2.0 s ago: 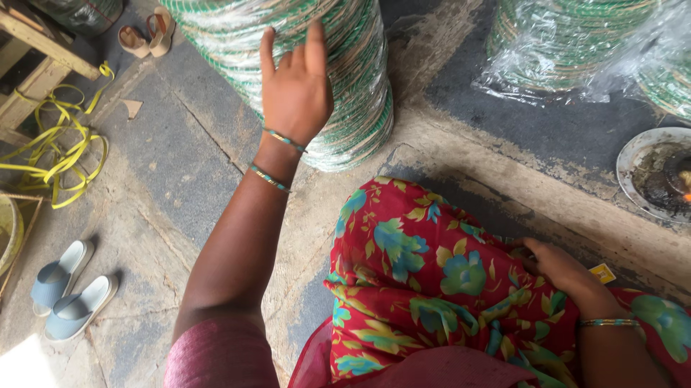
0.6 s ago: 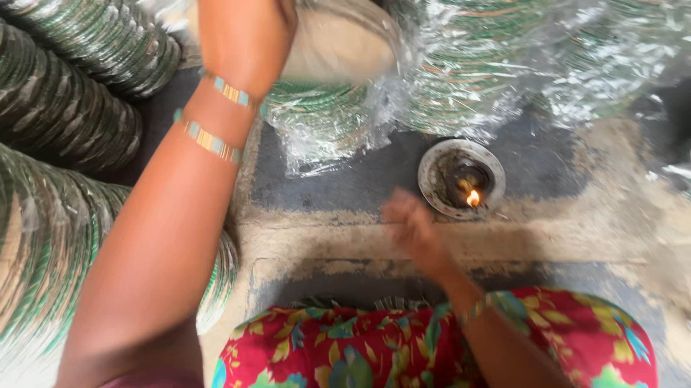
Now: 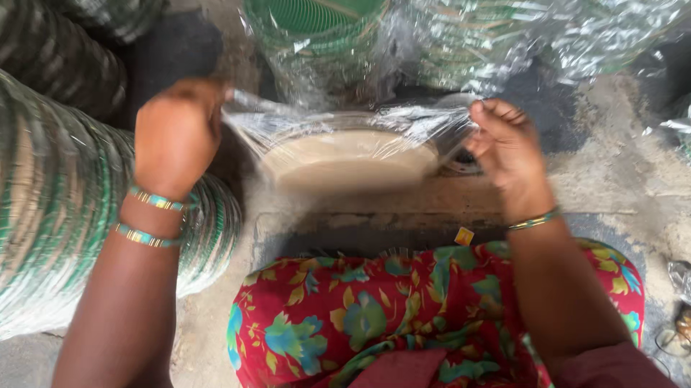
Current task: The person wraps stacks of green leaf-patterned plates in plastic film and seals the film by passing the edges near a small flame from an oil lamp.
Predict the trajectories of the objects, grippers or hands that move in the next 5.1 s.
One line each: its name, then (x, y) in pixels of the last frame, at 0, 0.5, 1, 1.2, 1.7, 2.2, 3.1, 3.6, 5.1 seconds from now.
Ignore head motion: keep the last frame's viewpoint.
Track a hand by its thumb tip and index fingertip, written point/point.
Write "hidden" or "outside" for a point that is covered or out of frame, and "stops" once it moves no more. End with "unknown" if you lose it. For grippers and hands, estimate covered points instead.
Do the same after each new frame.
pack of green leaf-patterned plates in clear plastic: (350, 157) (351, 167) (348, 156) (350, 164) (378, 52) (406, 178) (418, 193) (404, 191) (375, 142)
left hand: (213, 108)/(227, 93) (273, 205)/(265, 202) (295, 200)/(303, 208) (284, 208)/(279, 205) (269, 110)/(267, 99) (362, 111)/(361, 112) (376, 137)/(380, 132) (312, 124)/(326, 138) (351, 206)/(319, 142)
right hand: (471, 116)/(469, 115) (403, 191)/(425, 184) (410, 197)/(405, 199) (446, 196)/(439, 184) (436, 148)/(430, 147) (460, 150)/(461, 148) (438, 162)/(430, 153) (406, 145)/(400, 140) (436, 165)/(433, 158)

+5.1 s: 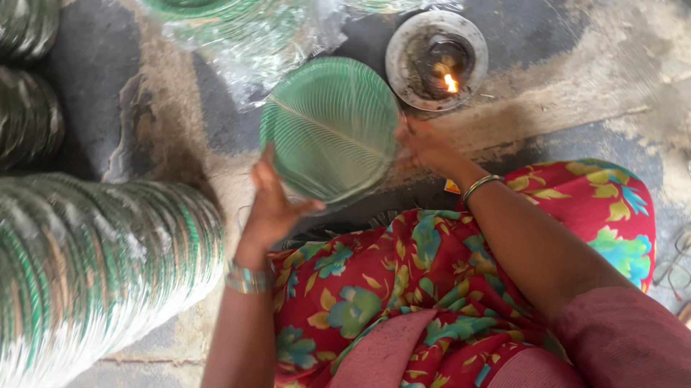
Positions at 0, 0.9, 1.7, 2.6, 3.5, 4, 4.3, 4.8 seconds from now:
pack of green leaf-patterned plates in clear plastic: (329, 130) (341, 141) (315, 97) (384, 159) (379, 180) (387, 155) (366, 149) (214, 176)
left hand: (320, 205)/(269, 148) (306, 210)/(298, 212) (224, 139)/(233, 142) (308, 125)/(306, 130) (306, 126)/(317, 136) (335, 152)/(318, 159) (308, 144)/(297, 140) (222, 278)/(116, 285)
right hand: (402, 136)/(398, 128) (411, 185)/(415, 183) (418, 112)/(409, 121) (446, 106)/(458, 103) (391, 133)/(391, 132) (453, 104)/(450, 105) (443, 115)/(441, 112) (348, 130)/(330, 82)

